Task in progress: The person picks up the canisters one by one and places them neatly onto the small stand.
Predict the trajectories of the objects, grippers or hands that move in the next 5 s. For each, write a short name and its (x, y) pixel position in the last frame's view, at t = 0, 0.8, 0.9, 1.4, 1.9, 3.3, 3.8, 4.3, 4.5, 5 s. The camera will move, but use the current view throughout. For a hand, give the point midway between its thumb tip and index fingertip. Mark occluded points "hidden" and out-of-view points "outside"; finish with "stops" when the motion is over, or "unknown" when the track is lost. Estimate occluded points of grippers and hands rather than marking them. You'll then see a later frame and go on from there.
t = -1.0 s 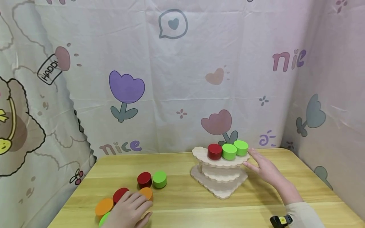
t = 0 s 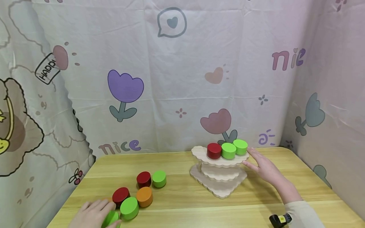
green round canister: (112, 219) (109, 220) (109, 220) (111, 217) (113, 210) (160, 178) (173, 165) (182, 157) (185, 154) (192, 150)
left hand: (114, 221) (109, 221) (110, 221) (111, 218) (115, 211) (159, 179) (171, 166) (181, 158) (184, 156) (191, 150)

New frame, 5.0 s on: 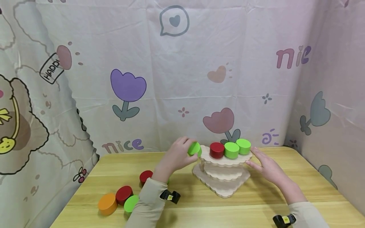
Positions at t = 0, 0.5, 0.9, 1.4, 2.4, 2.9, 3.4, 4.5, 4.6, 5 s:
green round canister: (194, 149) (201, 148) (203, 148) stops
left hand: (193, 150) (199, 149) (201, 146) (203, 145) (200, 151) (193, 163) (188, 183) (157, 207) (152, 209) (144, 208)

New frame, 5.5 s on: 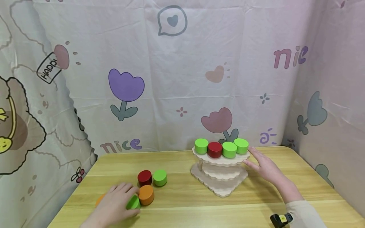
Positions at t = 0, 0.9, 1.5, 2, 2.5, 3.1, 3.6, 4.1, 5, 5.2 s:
green round canister: (133, 203) (134, 204) (131, 204) (132, 205) (132, 206) (137, 205) (148, 200) (160, 194) (188, 183) (195, 183)
left hand: (136, 204) (136, 208) (131, 208) (129, 209) (131, 208) (136, 206) (148, 203) (159, 196) (186, 185) (194, 184)

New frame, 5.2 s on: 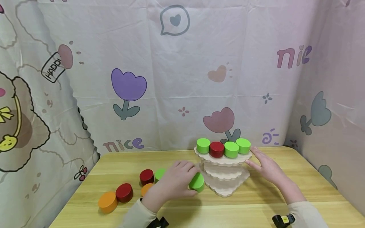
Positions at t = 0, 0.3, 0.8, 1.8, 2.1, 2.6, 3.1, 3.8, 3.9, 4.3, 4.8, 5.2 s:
green round canister: (197, 182) (208, 182) (222, 181) (232, 175) (234, 174) (236, 172) (237, 171) (236, 171) (235, 171) (232, 171) stops
left hand: (196, 184) (206, 185) (220, 184) (230, 179) (232, 178) (234, 176) (235, 175) (231, 173) (231, 173) (223, 180) (208, 193) (194, 201)

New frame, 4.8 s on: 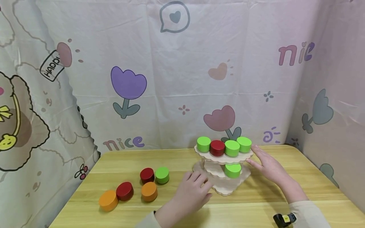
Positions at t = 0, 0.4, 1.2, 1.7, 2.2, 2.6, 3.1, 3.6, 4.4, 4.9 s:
orange round canister: (149, 192) (149, 192) (149, 192) (149, 192) (150, 191) (150, 191) (154, 190) (161, 189) (174, 182) (184, 179)
left hand: (208, 192) (194, 201) (165, 201) (151, 194) (146, 193) (146, 192) (151, 191) (157, 190) (171, 183) (182, 181)

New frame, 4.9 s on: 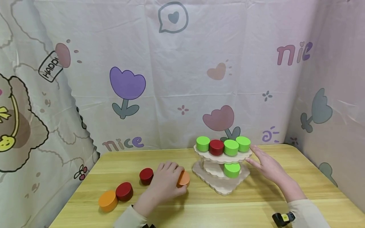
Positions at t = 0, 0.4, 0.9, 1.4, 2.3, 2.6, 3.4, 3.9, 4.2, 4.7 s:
orange round canister: (183, 179) (193, 177) (206, 175) (214, 173) (219, 169) stops
left hand: (181, 180) (191, 178) (203, 175) (212, 174) (218, 172) (217, 171) (216, 171) (206, 179) (195, 186) (174, 189)

